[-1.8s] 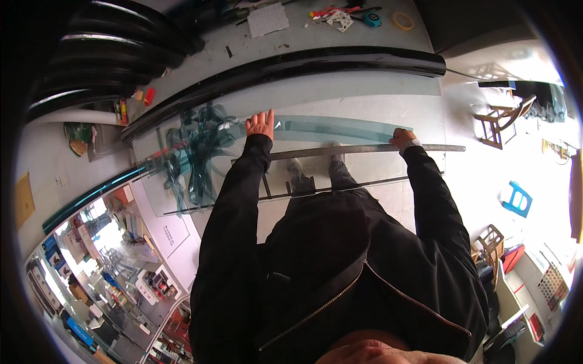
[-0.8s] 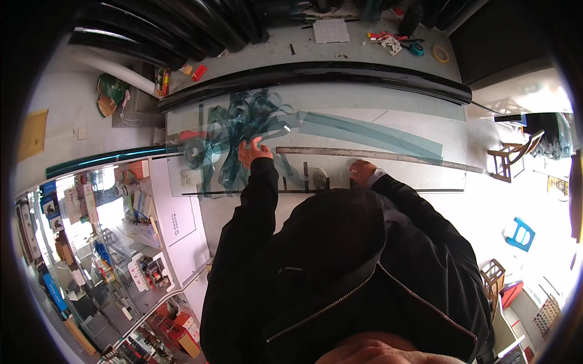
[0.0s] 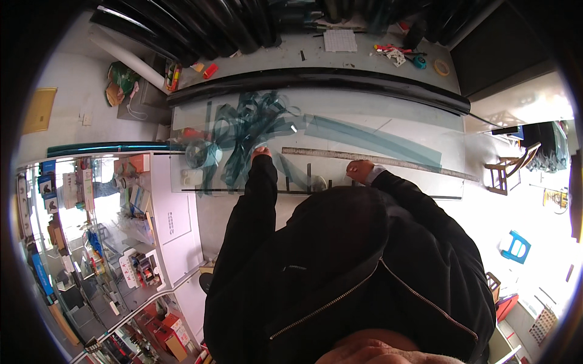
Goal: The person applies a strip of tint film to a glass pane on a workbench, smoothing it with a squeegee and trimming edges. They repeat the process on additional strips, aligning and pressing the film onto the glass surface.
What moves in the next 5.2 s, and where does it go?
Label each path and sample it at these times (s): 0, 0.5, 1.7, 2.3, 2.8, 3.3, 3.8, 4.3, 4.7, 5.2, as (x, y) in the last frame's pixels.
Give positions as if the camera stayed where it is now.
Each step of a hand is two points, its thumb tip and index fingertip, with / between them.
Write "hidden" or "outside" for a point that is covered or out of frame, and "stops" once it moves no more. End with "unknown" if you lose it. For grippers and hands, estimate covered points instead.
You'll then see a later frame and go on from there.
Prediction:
teal tint film strip: (284, 166) (323, 122) (375, 141) (374, 138) (374, 138) (374, 138) hidden hidden hidden hidden
teal tint film strip: hidden hidden hidden hidden hidden (269, 124) (308, 130) (360, 137) (376, 131) (380, 140)
left hand: (266, 148)/(264, 148) (330, 139)/(333, 133) (311, 126)/(309, 122) (290, 133)/(291, 131) (271, 138)/(250, 129) (277, 138)/(275, 134) (312, 134)/(312, 127) (353, 129)/(354, 123) (345, 116)/(354, 111) (317, 126)/(329, 119)
right hand: (347, 175)/(347, 171) (338, 143)/(336, 138) (430, 164)/(433, 163) (436, 163)/(440, 155) (406, 161)/(407, 150) (379, 161)/(379, 151) (368, 162)/(369, 149) (374, 151)/(362, 153) (394, 145)/(393, 156) (427, 162)/(430, 165)

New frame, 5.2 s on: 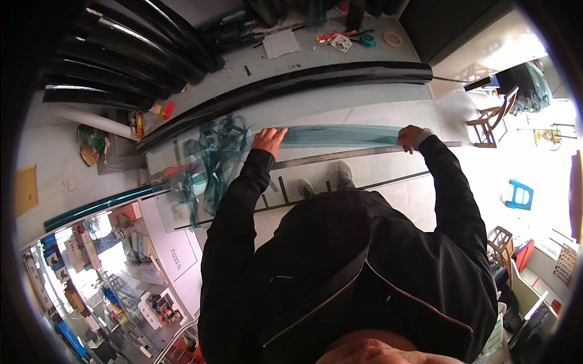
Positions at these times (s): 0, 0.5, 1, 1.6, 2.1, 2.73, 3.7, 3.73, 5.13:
teal tint film strip: hidden hidden hidden (224, 136) (237, 125) (314, 141) (335, 134) stops
left hand: (275, 140)/(285, 129) (281, 138)/(287, 126) (257, 153)/(256, 142) (233, 145)/(229, 146) (241, 136)/(237, 132) (317, 157)/(312, 127) (288, 135)/(284, 135) (288, 135)/(285, 134) (245, 144)/(241, 145)
right hand: (398, 143)/(403, 145) (397, 144)/(400, 143) (407, 142)/(410, 136) (383, 141)/(384, 133) (325, 158)/(323, 145) (331, 128)/(316, 129) (391, 137)/(386, 137) (391, 137)/(387, 138) (366, 140)/(365, 134)

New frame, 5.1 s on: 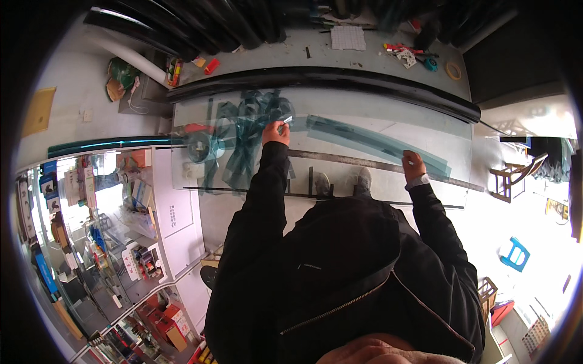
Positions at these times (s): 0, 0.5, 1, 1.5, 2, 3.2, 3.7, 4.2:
teal tint film strip: (281, 116) (276, 119) (275, 130) (353, 140) (357, 158) (376, 152) (373, 147) (373, 147)
left hand: (287, 124)/(282, 123) (254, 116)/(249, 115) (278, 137)/(278, 137) (353, 176)/(352, 176) (350, 140)/(358, 146) (315, 129)/(312, 131) (290, 133)/(281, 136) (284, 134)/(278, 133)
right hand: (404, 158)/(405, 152) (359, 164)/(357, 161) (352, 159)/(349, 162) (351, 160)/(350, 162) (371, 188)/(374, 192) (436, 168)/(438, 168) (427, 175)/(431, 172) (412, 176)/(411, 172)

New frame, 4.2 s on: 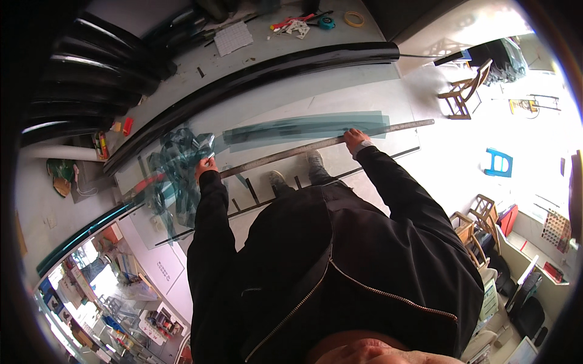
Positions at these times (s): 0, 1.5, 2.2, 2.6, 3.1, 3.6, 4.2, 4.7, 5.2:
teal tint film strip: hidden (191, 155) (267, 152) (279, 140) (308, 141) (305, 142) (302, 129) (303, 128) (310, 129)
left hand: (212, 158)/(208, 160) (199, 158)/(198, 157) (269, 169)/(269, 166) (250, 167)/(252, 167) (303, 146)/(299, 124) (284, 160)/(285, 156) (245, 139)/(242, 138) (240, 140)/(236, 138) (240, 139)/(234, 135)
right hand: (350, 141)/(347, 137) (321, 135)/(320, 124) (276, 128)/(265, 139) (343, 98)/(335, 100) (329, 126)/(319, 128) (345, 121)/(335, 119) (368, 116)/(364, 116) (369, 120)/(369, 121) (386, 127)/(394, 126)

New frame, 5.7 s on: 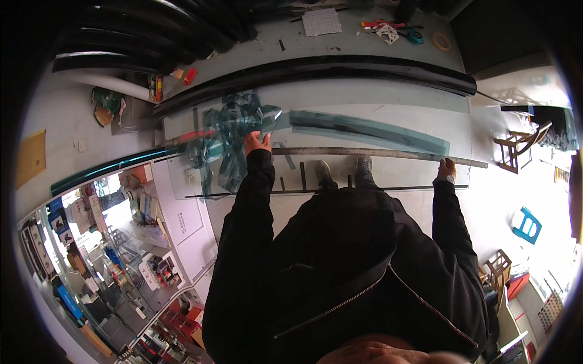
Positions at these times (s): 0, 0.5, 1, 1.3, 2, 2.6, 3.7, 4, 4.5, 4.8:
teal tint film strip: hidden (268, 115) (250, 111) (344, 147) (367, 139) (372, 132) (367, 130) (367, 130) hidden hidden
teal tint film strip: hidden hidden hidden hidden hidden hidden hidden (251, 105) (261, 101) (321, 112)
left hand: (269, 134)/(258, 132) (282, 123)/(277, 120) (251, 118)/(254, 115) (341, 154)/(342, 146) (312, 141)/(311, 138) (301, 118)/(298, 114) (270, 130)/(263, 128) (272, 124)/(269, 121) (271, 102)/(267, 94) (324, 129)/(325, 102)
right hand: (441, 159)/(444, 157) (422, 148)/(422, 146) (360, 155)/(357, 153) (358, 146)/(329, 141) (440, 137)/(427, 132) (448, 149)/(441, 149) (443, 159)/(446, 151) (421, 152)/(421, 146) (385, 152)/(383, 149) (358, 148)/(346, 141)

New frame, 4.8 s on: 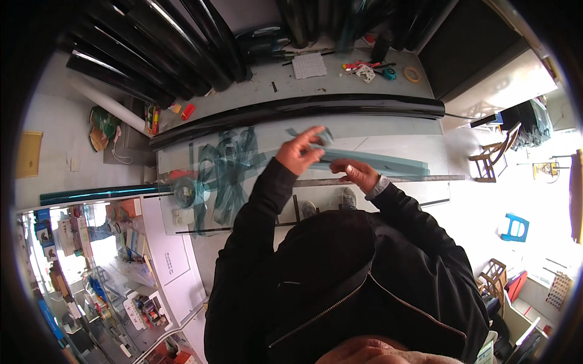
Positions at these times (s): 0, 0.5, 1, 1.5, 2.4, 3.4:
teal tint film strip: (319, 137) (358, 159) (360, 162) (357, 163) stops
left hand: (321, 153)/(321, 130) (337, 170)/(339, 159) (304, 158)/(302, 155) (292, 151)/(288, 149) (270, 159)/(261, 156) (235, 144)/(226, 141)
right hand: (350, 169)/(338, 166) (390, 149)/(385, 148) (425, 162)/(423, 161) (425, 173)/(423, 174) (426, 180)/(425, 185) (405, 177)/(404, 177)

